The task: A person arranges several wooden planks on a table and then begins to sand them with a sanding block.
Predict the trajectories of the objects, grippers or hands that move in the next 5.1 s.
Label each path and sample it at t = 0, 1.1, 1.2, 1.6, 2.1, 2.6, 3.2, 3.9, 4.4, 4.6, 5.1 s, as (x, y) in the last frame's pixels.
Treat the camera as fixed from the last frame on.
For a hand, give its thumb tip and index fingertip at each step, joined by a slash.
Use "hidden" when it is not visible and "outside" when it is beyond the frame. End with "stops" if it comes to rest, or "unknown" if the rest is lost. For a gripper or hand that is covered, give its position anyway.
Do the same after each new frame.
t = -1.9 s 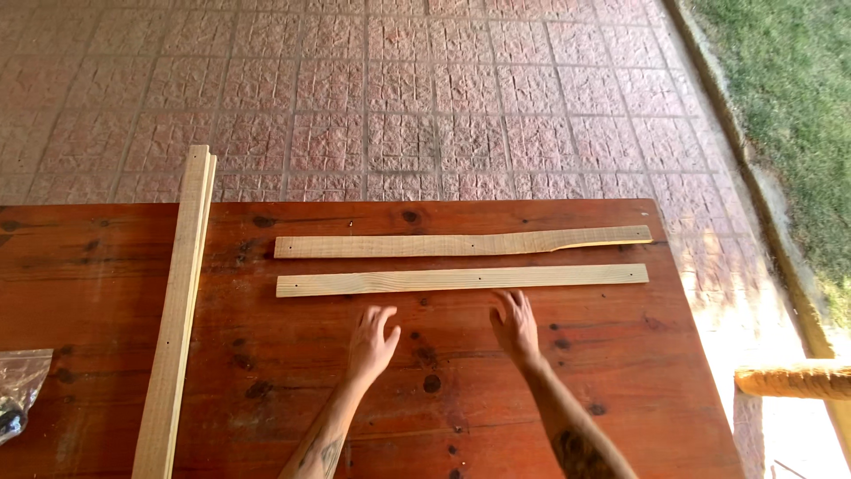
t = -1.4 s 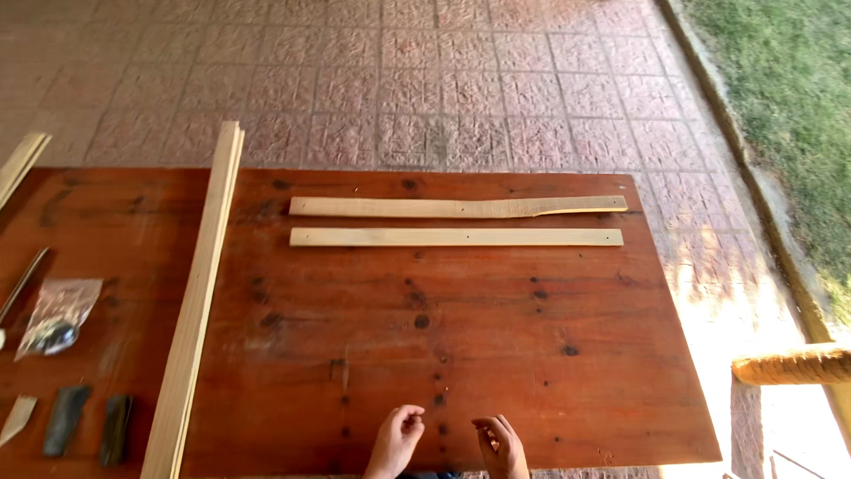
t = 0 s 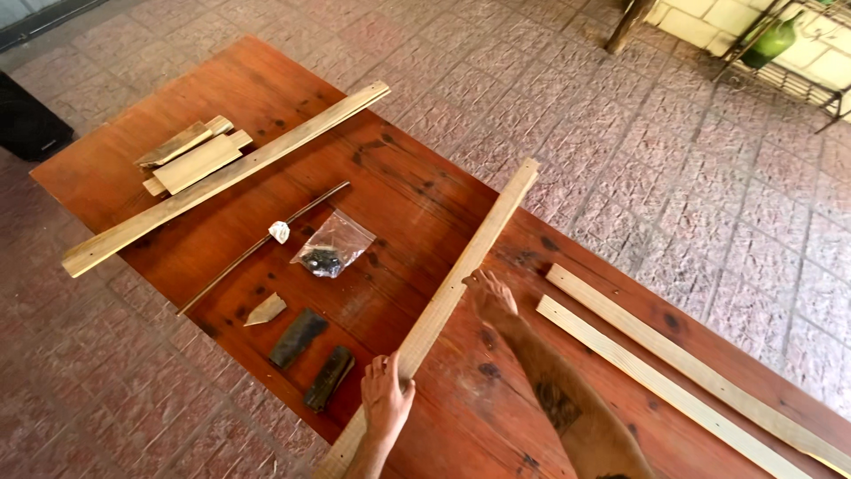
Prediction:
darker rough-sawn wooden plank: (432, 323) (525, 372) (556, 412) outside outside (646, 453) (649, 438) (652, 438) (660, 428) stops
left hand: (411, 381)/(396, 351) (440, 456)/(435, 411) outside/(455, 434) outside outside (568, 405)/(591, 392) (572, 393)/(592, 376) (585, 400)/(603, 380) (623, 425)/(639, 411) outside outside
right hand: (475, 294)/(464, 279) (567, 362)/(549, 343) (608, 424)/(587, 392) outside outside outside outside/(704, 453) outside/(713, 456) outside/(718, 457) outside outside

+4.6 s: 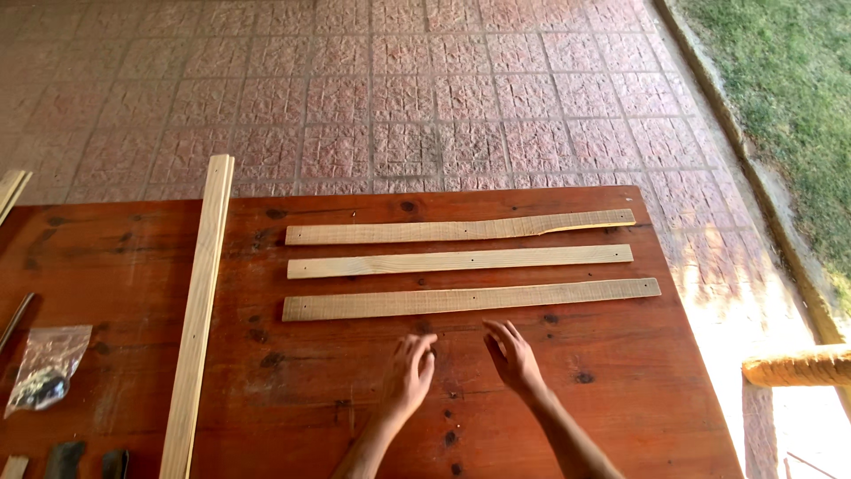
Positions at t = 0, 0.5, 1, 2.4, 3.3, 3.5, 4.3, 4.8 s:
pale long wooden plank: (194, 333) (194, 333) (194, 333) (203, 348) outside outside (477, 341) (477, 332)
left hand: (430, 354)/(434, 340) outside/(429, 472) outside/(308, 473) (189, 422)/(165, 411) outside outside (392, 365)/(396, 341) (395, 353)/(399, 329)
right hand: (488, 338)/(485, 323) (507, 465)/(496, 459) (400, 427)/(391, 424) (229, 291)/(193, 295) outside/(464, 449) outside/(501, 457) (507, 355)/(500, 329) (507, 346)/(499, 321)

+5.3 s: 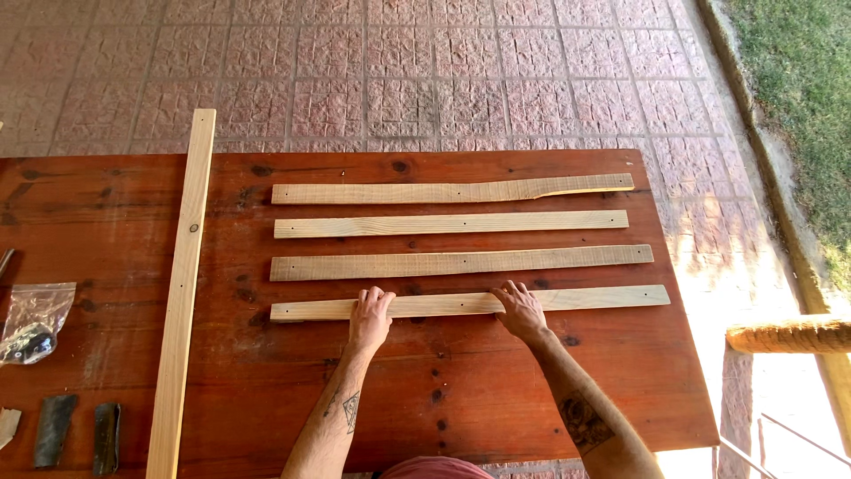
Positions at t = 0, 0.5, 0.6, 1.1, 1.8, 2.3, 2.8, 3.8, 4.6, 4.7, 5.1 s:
pale long wooden plank: (469, 303) (472, 303) (472, 302) (467, 302) (466, 302) (466, 306) (465, 304) (467, 304) (469, 285) stops
left hand: (385, 320)/(392, 300) (386, 321)/(391, 302) (386, 320)/(391, 302) (385, 323)/(389, 302) (386, 324)/(389, 303) (386, 329)/(389, 307) (386, 326)/(389, 305) (387, 326)/(390, 305) (400, 378)/(397, 357) (409, 407)/(407, 389) (409, 445)/(410, 429)
right hand: (498, 318)/(492, 294) (497, 318)/(491, 294) (497, 318)/(491, 294) (495, 318)/(489, 295) (497, 320)/(490, 296) (497, 323)/(490, 300) (496, 321)/(490, 297) (497, 321)/(490, 298) (471, 378)/(463, 371) (466, 415)/(457, 411) (479, 422)/(471, 419)

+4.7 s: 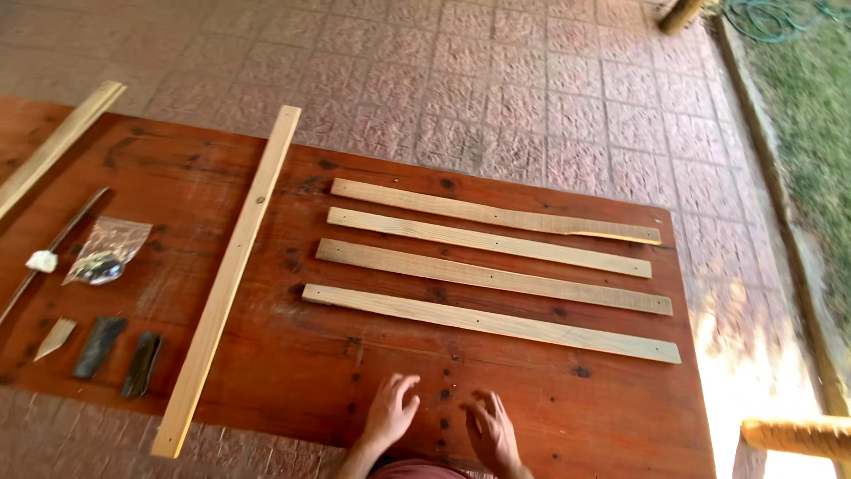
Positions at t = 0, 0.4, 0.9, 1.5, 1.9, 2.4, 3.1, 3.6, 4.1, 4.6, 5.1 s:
wooden plank with a dark knot: (230, 273) (230, 273) (230, 273) (255, 274) (277, 277) (269, 268) (373, 390) (458, 422) (471, 366) stops
left hand: (416, 397)/(417, 380) (410, 431)/(413, 418) (350, 434)/(351, 421) (216, 358)/(201, 345) (226, 320)/(205, 301) (215, 329)/(200, 306) (278, 438)/(286, 400) (368, 423)/(388, 397) (391, 368)/(406, 346) stops
right hand: (470, 412)/(462, 406) (481, 419)/(475, 415) (401, 447)/(397, 446) (241, 282)/(235, 273) (274, 227)/(246, 224) (257, 231)/(234, 232) (390, 393)/(380, 361) (486, 443)/(484, 407) (494, 387)/(492, 357) (501, 385)/(496, 355) (502, 385)/(497, 356)

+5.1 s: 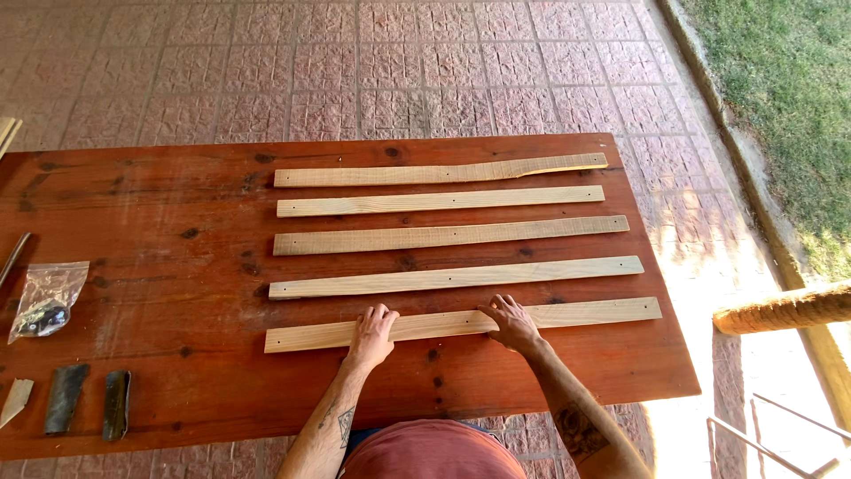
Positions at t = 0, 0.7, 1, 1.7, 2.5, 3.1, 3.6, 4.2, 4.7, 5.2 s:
dark folded sandpaper block: (116, 404) (116, 404) (116, 404) (116, 404) (116, 404) (144, 384) (267, 398) (365, 391) (383, 369) (363, 323)
left hand: (385, 343)/(395, 320) (386, 341)/(394, 321) (387, 341)/(394, 323) (303, 381)/(295, 363) (95, 428)/(97, 409) (128, 392)/(131, 381) (279, 387)/(284, 376) (355, 369)/(363, 376) (369, 368)/(375, 364) (352, 313)/(356, 317)
right hand: (490, 335)/(480, 309) (489, 337)/(479, 310) (490, 337)/(479, 310) (446, 393)/(437, 384) (298, 407)/(292, 405) (252, 406)/(248, 402) (254, 409)/(251, 399) (366, 412)/(367, 393) (389, 389)/(394, 376) (361, 333)/(347, 319)

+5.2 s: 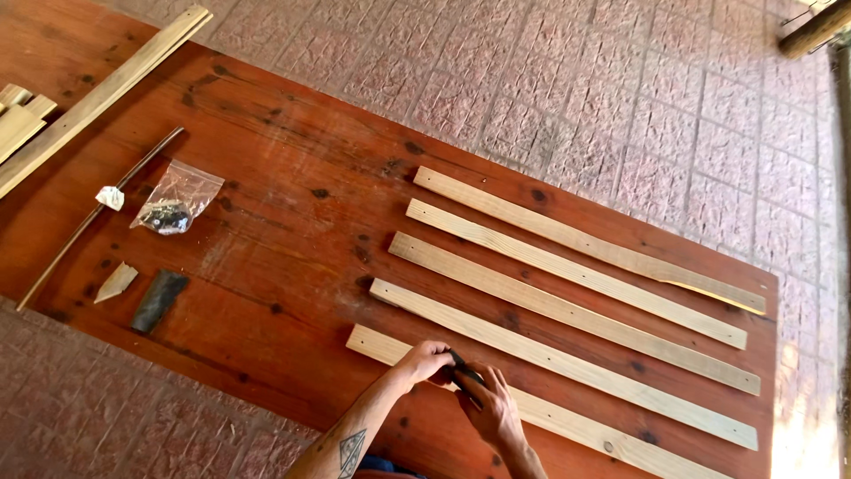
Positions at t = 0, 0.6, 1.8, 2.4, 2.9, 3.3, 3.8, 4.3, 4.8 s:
dark folded sandpaper block: (463, 377) (457, 208) (484, 194) (497, 197) (510, 209) (509, 215) (499, 210) (516, 211) (540, 222)
left hand: (454, 358)/(456, 366) (430, 196)/(438, 167) (427, 192)/(437, 173) (425, 191)/(434, 175) (433, 193)/(437, 176) (463, 211)/(476, 196) (461, 209)/(479, 194) (471, 214)/(483, 200) (474, 211)/(477, 200)
right hand: (461, 391)/(455, 372) (454, 221)/(453, 211) (477, 209)/(470, 197) (476, 208)/(481, 193) (499, 221)/(496, 208) (502, 226)/(493, 216) (492, 221)/(483, 211) (505, 224)/(499, 209) (531, 239)/(524, 223)

